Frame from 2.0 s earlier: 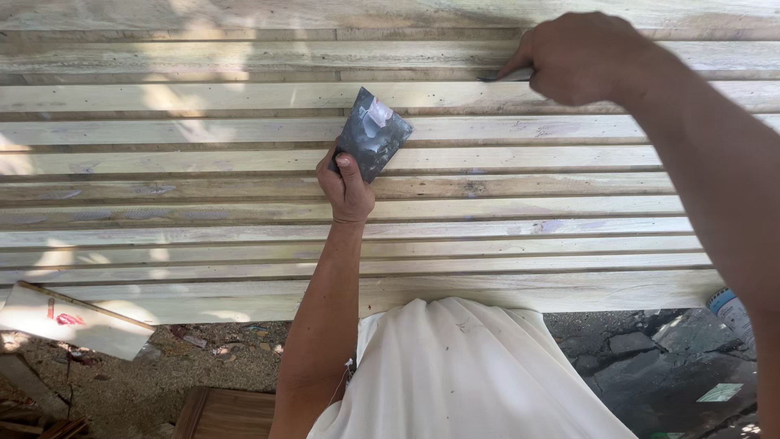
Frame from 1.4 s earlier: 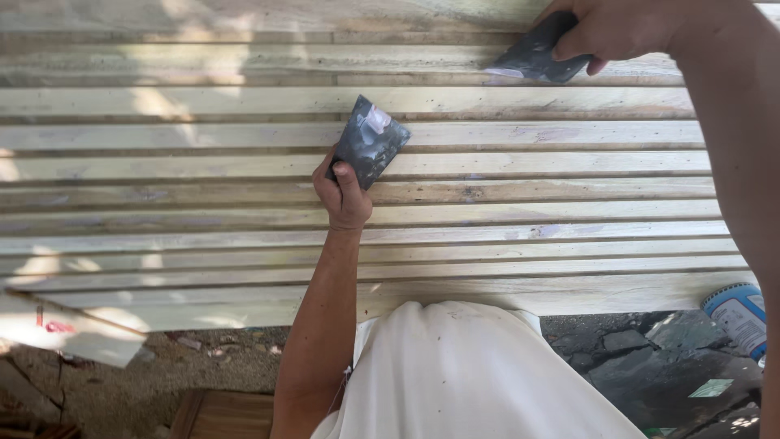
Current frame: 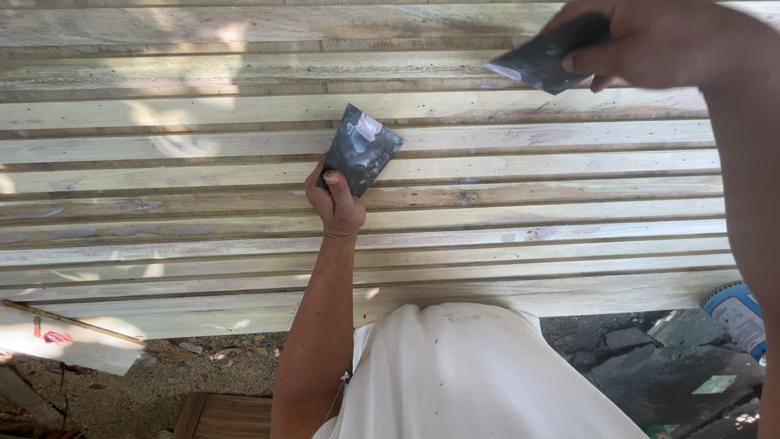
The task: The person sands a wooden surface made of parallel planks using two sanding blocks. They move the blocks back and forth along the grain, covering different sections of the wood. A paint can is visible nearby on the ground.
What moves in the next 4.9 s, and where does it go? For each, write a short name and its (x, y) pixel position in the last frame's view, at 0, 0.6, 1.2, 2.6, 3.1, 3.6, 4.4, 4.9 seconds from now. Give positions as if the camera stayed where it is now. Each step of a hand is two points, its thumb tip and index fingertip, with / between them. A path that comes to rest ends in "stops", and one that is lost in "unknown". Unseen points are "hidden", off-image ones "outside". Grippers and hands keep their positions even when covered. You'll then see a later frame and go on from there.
dark metal scraper with putty blob: (362, 149) (360, 146) (354, 147) (417, 219) (346, 156) (349, 144) (362, 141) (360, 142)
dark metal scraper blade: (551, 56) (522, 67) (534, 56) (504, 230) (520, 222) (514, 187) (493, 159) (493, 158)
left hand: (330, 171)/(356, 154) (329, 172)/(351, 150) (323, 173)/(347, 151) (384, 233)/(411, 220) (310, 179)/(345, 166) (315, 161)/(343, 147) (332, 156)/(353, 142) (332, 158)/(351, 143)
right hand: (573, 58)/(556, 40) (544, 65)/(524, 59) (557, 47)/(560, 38) (523, 231)/(513, 215) (527, 231)/(526, 213) (527, 196)/(511, 176) (495, 166)/(480, 141) (499, 171)/(479, 144)

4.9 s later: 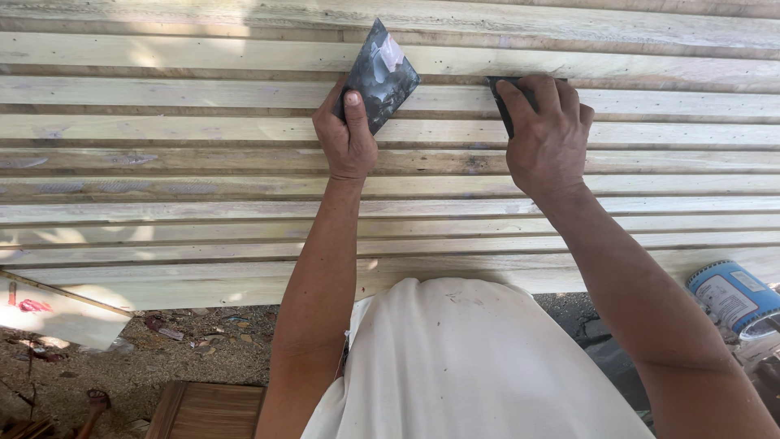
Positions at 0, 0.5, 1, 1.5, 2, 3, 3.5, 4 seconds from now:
dark metal scraper blade: (516, 100) (506, 97) (518, 76) (529, 70) (513, 99) (505, 71) (516, 62) (546, 93)
right hand: (521, 114)/(501, 85) (526, 108)/(498, 87) (544, 74)/(504, 70) (546, 70)/(524, 56) (533, 105)/(513, 85) (531, 62)/(508, 63) (527, 60)/(508, 50) (550, 99)/(531, 76)

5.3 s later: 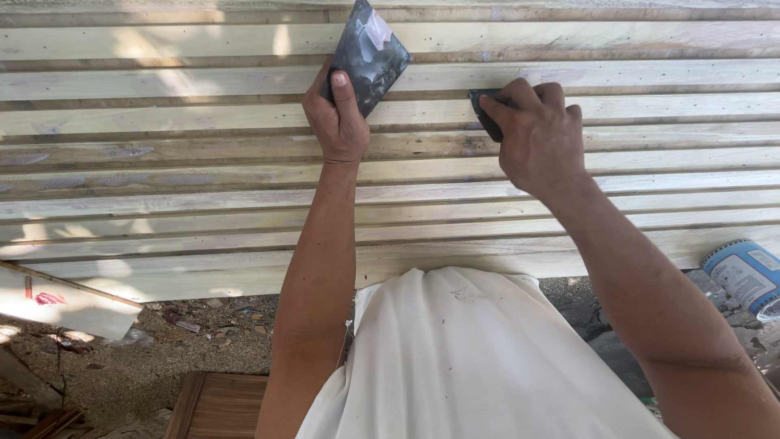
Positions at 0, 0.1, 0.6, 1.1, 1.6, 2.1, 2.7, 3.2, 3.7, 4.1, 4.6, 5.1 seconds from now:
dark metal scraper with putty blob: (367, 57) (368, 58) (366, 58) (369, 54) (370, 66) (377, 61) (375, 60) (370, 66) (357, 63) (420, 136) (417, 150) (377, 101)
dark metal scraper blade: (492, 111) (492, 109) (490, 106) (492, 105) (502, 100) (504, 118) (501, 116) (491, 96) (504, 75) (493, 184) (472, 165) (509, 138)
left hand: (336, 74)/(358, 65) (336, 73)/(359, 67) (339, 71)/(360, 66) (344, 73)/(363, 70) (344, 76)/(360, 67) (344, 77)/(364, 66) (345, 76)/(363, 67) (339, 79)/(358, 64) (323, 76)/(346, 70) (386, 152)/(412, 151) (395, 168)/(414, 158) (351, 114)/(372, 113)
right hand: (511, 125)/(486, 104) (513, 121)/(487, 104) (520, 111)/(484, 107) (517, 113)/(486, 104) (515, 98)/(498, 95) (522, 121)/(496, 102) (522, 124)/(495, 106) (505, 91)/(487, 82) (514, 78)/(488, 66) (504, 197)/(488, 168) (486, 191)/(466, 157) (503, 153)/(490, 126)

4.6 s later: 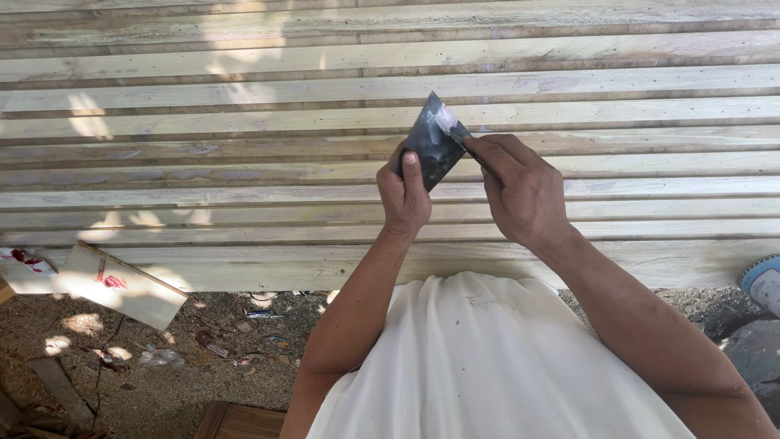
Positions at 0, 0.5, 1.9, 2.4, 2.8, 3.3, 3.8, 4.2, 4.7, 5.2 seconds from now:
dark metal scraper with putty blob: (431, 141) (401, 105) (409, 96) (403, 91) (405, 88) (404, 95) (396, 111) (439, 253) (519, 344) (494, 319)
dark metal scraper blade: (475, 149) (511, 134) (491, 114) (500, 94) (493, 95) (493, 101) (583, 163) (568, 301) (577, 373) (550, 336)
left hand: (412, 153)/(430, 150) (379, 112)/(397, 116) (384, 98)/(401, 96) (377, 92)/(396, 87) (377, 93)/(396, 89) (377, 96)/(397, 94) (362, 125)/(390, 126) (407, 261)/(424, 245) (504, 362)/(509, 325) (483, 338)/(479, 300)
right hand: (488, 172)/(470, 142) (506, 148)/(495, 124) (510, 113)/(489, 113) (510, 88)/(492, 82) (510, 94)/(495, 91) (503, 99)/(491, 93) (592, 171)/(579, 151) (590, 321)/(575, 282) (581, 383)/(573, 366) (553, 341)/(536, 324)

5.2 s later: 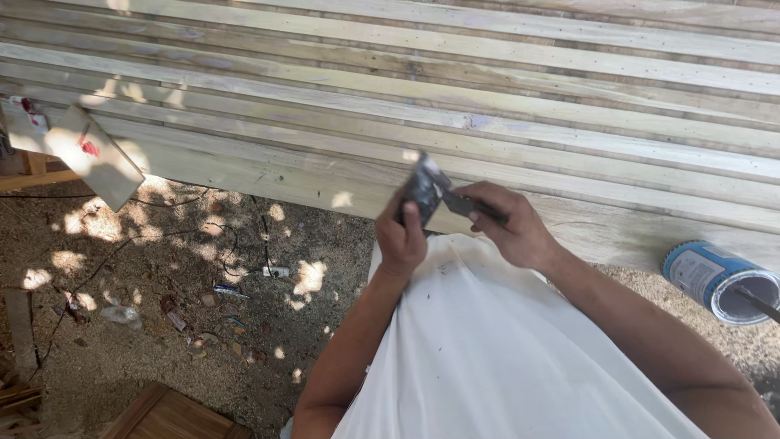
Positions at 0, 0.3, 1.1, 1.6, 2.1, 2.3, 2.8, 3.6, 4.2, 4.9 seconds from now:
dark metal scraper with putty blob: (422, 191) (368, 185) (392, 180) (393, 179) (389, 177) (386, 177) (385, 170) (384, 152) (372, 185) (314, 165)
dark metal scraper blade: (469, 206) (517, 111) (503, 100) (478, 101) (465, 100) (467, 103) (455, 105) (432, 144) (412, 167) (407, 104)
left hand: (408, 201)/(412, 179) (347, 190)/(363, 191) (377, 179)/(390, 177) (377, 178)/(391, 176) (374, 176)/(388, 176) (371, 173)/(385, 171) (371, 167)/(384, 166) (366, 157)/(382, 154) (361, 193)/(367, 182) (297, 160)/(312, 178)
right hand: (472, 214)/(456, 190) (521, 120)/(508, 96) (512, 108)/(500, 89) (487, 112)/(476, 90) (470, 113)/(456, 93) (473, 114)/(459, 91) (460, 119)/(447, 95) (440, 153)/(424, 132) (417, 176)/(394, 159) (412, 111)/(403, 95)

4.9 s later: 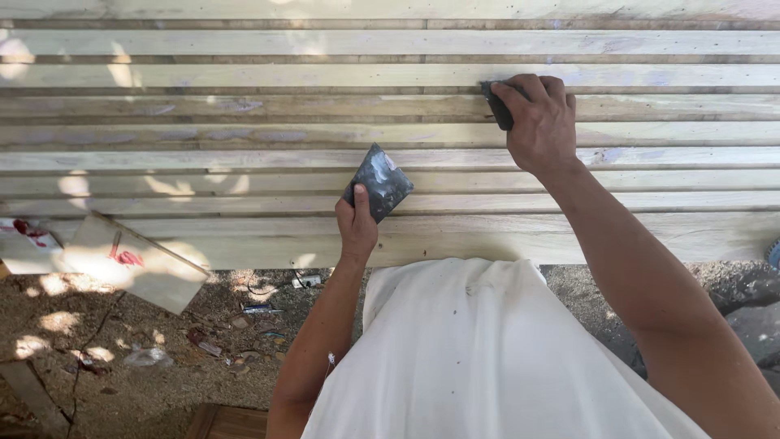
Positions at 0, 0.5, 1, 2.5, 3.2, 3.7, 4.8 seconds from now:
dark metal scraper with putty blob: (378, 183) (358, 168) (356, 162) (322, 161) (467, 228) (506, 214) (556, 196)
dark metal scraper blade: (500, 102) (474, 103) (456, 107) (659, 140) (701, 93) (719, 108) outside
left hand: (359, 183)/(375, 197) (332, 167)/(353, 169) (333, 165)/(354, 170) (292, 167)/(302, 152) (446, 234)/(452, 220) (488, 211)/(490, 199) (540, 193)/(540, 186)
right hand: (507, 112)/(494, 91) (487, 120)/(468, 93) (463, 118)/(450, 96) (664, 149)/(659, 123) (702, 105)/(695, 76) (717, 120)/(712, 91) outside

